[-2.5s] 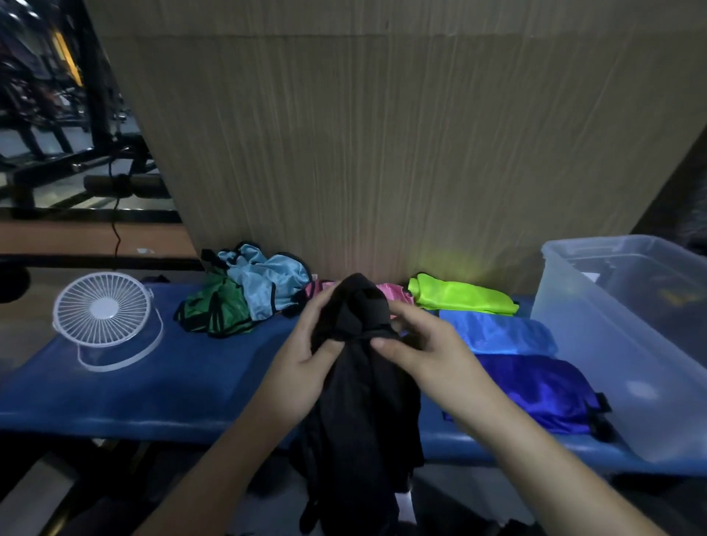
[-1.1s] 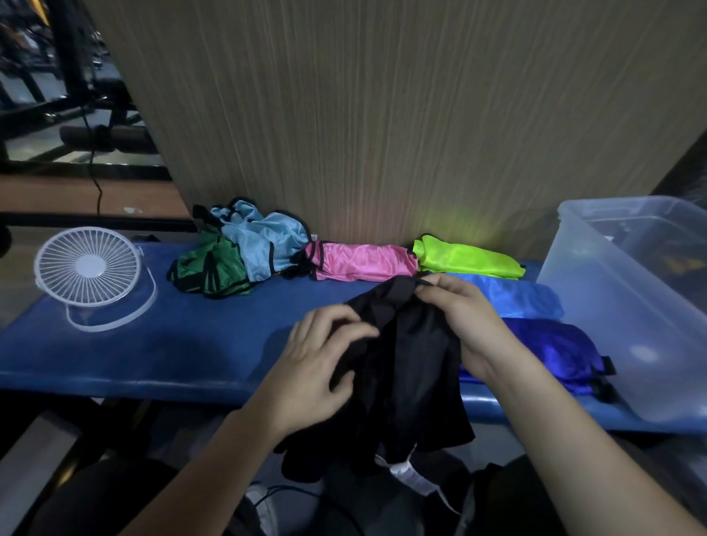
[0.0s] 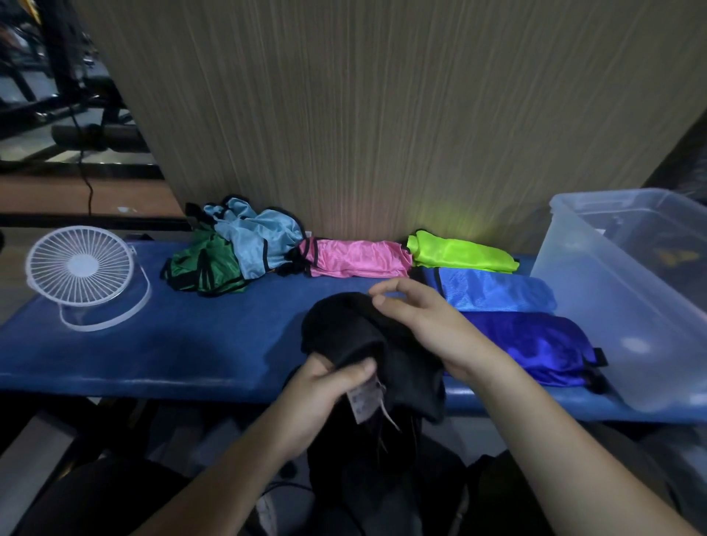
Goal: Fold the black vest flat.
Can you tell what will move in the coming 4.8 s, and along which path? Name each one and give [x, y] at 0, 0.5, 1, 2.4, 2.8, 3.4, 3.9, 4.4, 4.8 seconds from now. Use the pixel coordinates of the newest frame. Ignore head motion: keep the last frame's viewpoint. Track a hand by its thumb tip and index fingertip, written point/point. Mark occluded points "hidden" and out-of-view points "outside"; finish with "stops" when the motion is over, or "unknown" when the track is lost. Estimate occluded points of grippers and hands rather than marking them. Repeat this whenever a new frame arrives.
black vest: [370, 381] [345, 386] [352, 383] [340, 412] [338, 418] [332, 420] [335, 439] [350, 522] [340, 428]
left hand: [377, 372]/[376, 349] [332, 313]/[356, 309] [334, 337]/[361, 299] [242, 387]/[265, 353] [237, 349]/[217, 331] [236, 342]/[266, 307] [202, 243]/[203, 256] [127, 132]/[149, 180] [198, 204]/[195, 232]
right hand: [373, 300]/[368, 298] [358, 381]/[359, 288] [395, 298]/[382, 296] [453, 276]/[461, 296] [439, 289]/[447, 307] [423, 291]/[426, 301] [480, 251]/[493, 281] [522, 172]/[519, 183] [463, 203]/[459, 213]

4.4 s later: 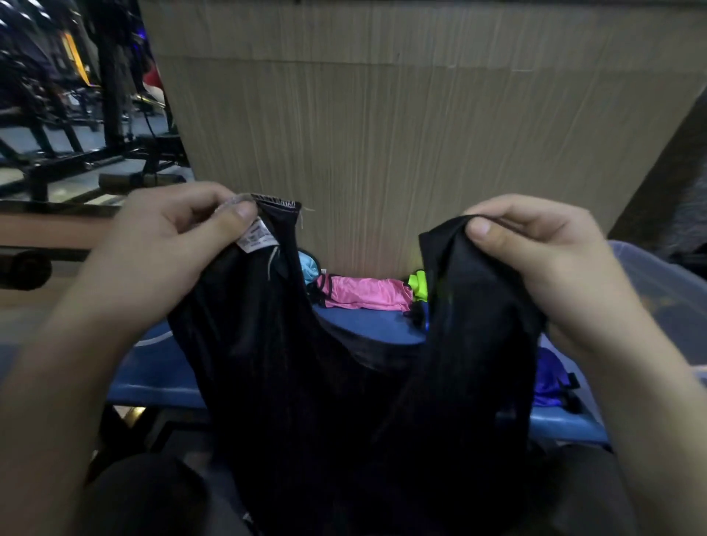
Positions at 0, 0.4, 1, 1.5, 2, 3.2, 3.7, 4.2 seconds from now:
black vest: [365, 425] [354, 404] [361, 412] [360, 425] [354, 424] [361, 434] [356, 423] [314, 403]
left hand: [254, 204]/[257, 228] [262, 243]/[257, 262] [320, 300]/[315, 295] [361, 330]/[352, 320] [360, 320]/[359, 316] [330, 338]/[339, 330] [323, 299]/[330, 294] [298, 265]/[304, 260]
right hand: [463, 229]/[458, 235] [442, 247]/[439, 253] [411, 299]/[406, 304] [382, 319]/[378, 320] [378, 342]/[346, 318] [381, 335]/[404, 356] [365, 354]/[372, 339] [356, 437]/[361, 373]

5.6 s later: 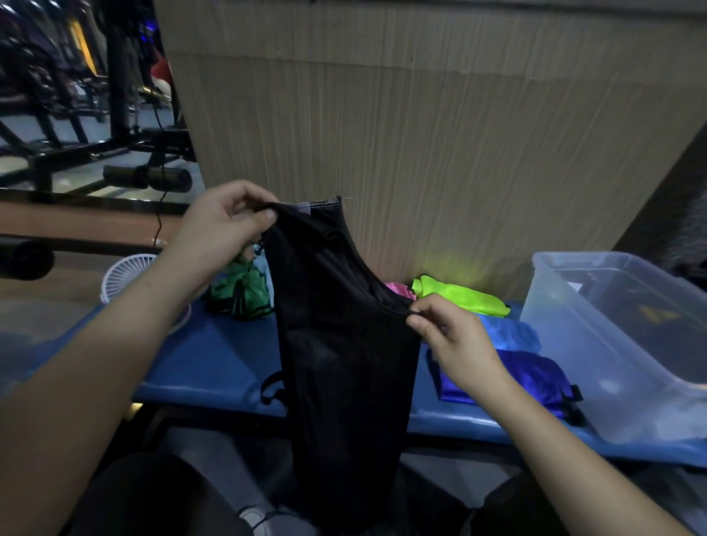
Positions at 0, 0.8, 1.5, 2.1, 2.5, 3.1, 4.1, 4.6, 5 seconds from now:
black vest: [345, 376] [361, 255] [357, 290] [359, 342] [359, 347] [363, 362] [358, 343] [364, 343] [365, 358]
left hand: [273, 212]/[277, 208] [316, 99]/[321, 92] [315, 162]/[320, 155] [330, 322]/[336, 315] [344, 412]/[354, 399] [367, 303]/[366, 279] [348, 271]/[340, 268] [340, 297]/[340, 289] [334, 373]/[343, 356]
right hand: [410, 320]/[413, 323] [410, 191]/[410, 190] [403, 230]/[408, 207] [416, 323]/[411, 314] [422, 369]/[407, 359] [380, 320]/[379, 289] [384, 277]/[384, 272] [404, 302]/[394, 290] [422, 366]/[401, 345]

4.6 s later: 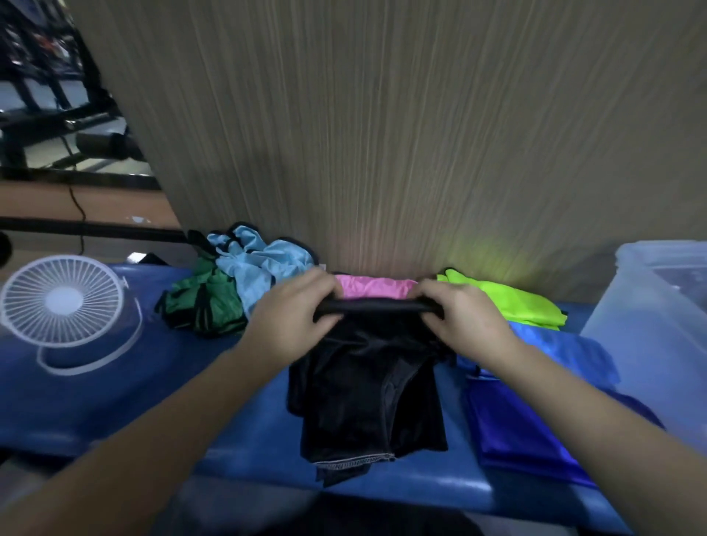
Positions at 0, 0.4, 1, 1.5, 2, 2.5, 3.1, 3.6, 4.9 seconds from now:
black vest: [370, 381] [371, 407] [371, 424] [361, 420] [363, 415] [367, 429] [361, 395] [363, 413] [354, 419]
left hand: [335, 315]/[334, 304] [326, 430]/[339, 409] [347, 416]/[347, 417] [357, 415]/[340, 349] [326, 369]/[316, 333] [338, 406]/[332, 369] [315, 358]/[321, 351] [300, 424]/[328, 401] [342, 421]/[341, 366]
right hand: [427, 317]/[412, 301] [455, 419]/[424, 388] [416, 420]/[408, 397] [383, 428]/[378, 367] [392, 372]/[386, 331] [389, 377]/[392, 359] [418, 370]/[398, 357] [435, 422]/[411, 409] [367, 455]/[388, 385]

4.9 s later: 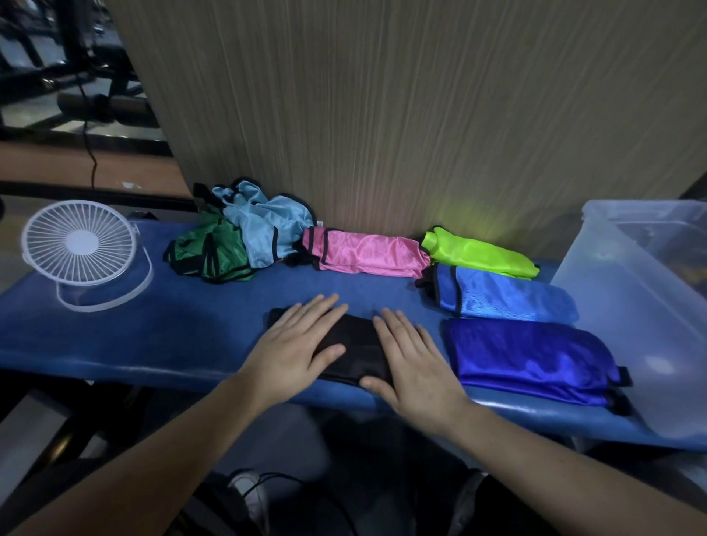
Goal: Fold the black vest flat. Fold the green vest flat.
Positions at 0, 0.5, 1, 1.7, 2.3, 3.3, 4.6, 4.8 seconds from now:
black vest: [351, 347] [351, 347] [348, 340] [360, 296] [369, 287] [404, 288] stops
green vest with black trim: [209, 250] [209, 250] [209, 250] [209, 250] [209, 250] [209, 241] [240, 388] [284, 392]
left hand: [341, 345]/[340, 304] [337, 358]/[335, 316] [335, 364]/[332, 345] [349, 307]/[345, 290] [351, 297]/[348, 280] [220, 273]/[201, 242] [245, 287]/[233, 284] [275, 274]/[255, 269]
right hand: [362, 372]/[380, 321] [371, 370]/[374, 323] [380, 371]/[370, 350] [378, 316]/[374, 295] [380, 321]/[377, 290] [230, 276]/[227, 247] [290, 338]/[292, 311] [306, 336]/[309, 301]

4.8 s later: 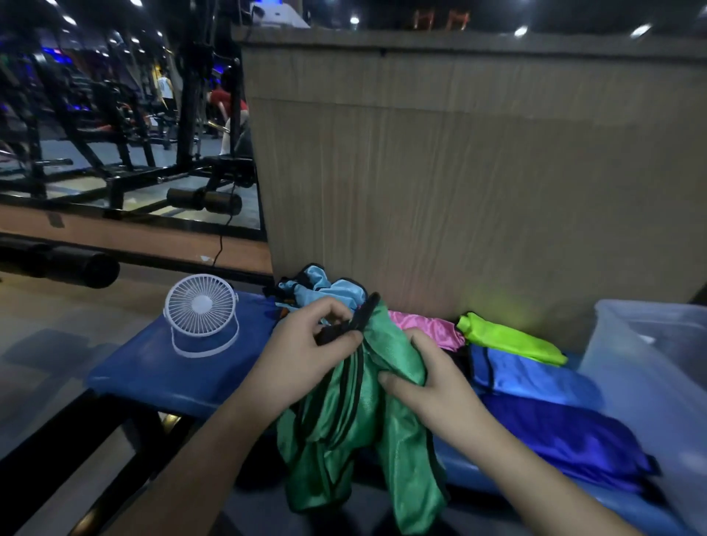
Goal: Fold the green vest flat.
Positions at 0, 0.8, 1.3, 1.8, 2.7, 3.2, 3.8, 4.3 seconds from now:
green vest with black trim: [365, 414] [408, 394] [426, 387] [425, 385] [436, 431] [419, 418] [396, 440] [410, 447]
left hand: [365, 334]/[354, 330] [408, 310]/[399, 314] [416, 294]/[419, 292] [429, 279]/[429, 272] [442, 261]/[431, 259] [393, 265]/[383, 238] [409, 298]/[415, 285] [410, 297]/[398, 288]
right hand: [379, 379]/[382, 355] [421, 311]/[416, 288] [435, 275]/[439, 267] [440, 260]/[445, 250] [415, 289]/[423, 245] [449, 334]/[457, 322] [429, 296]/[420, 304] [448, 283]/[425, 287]

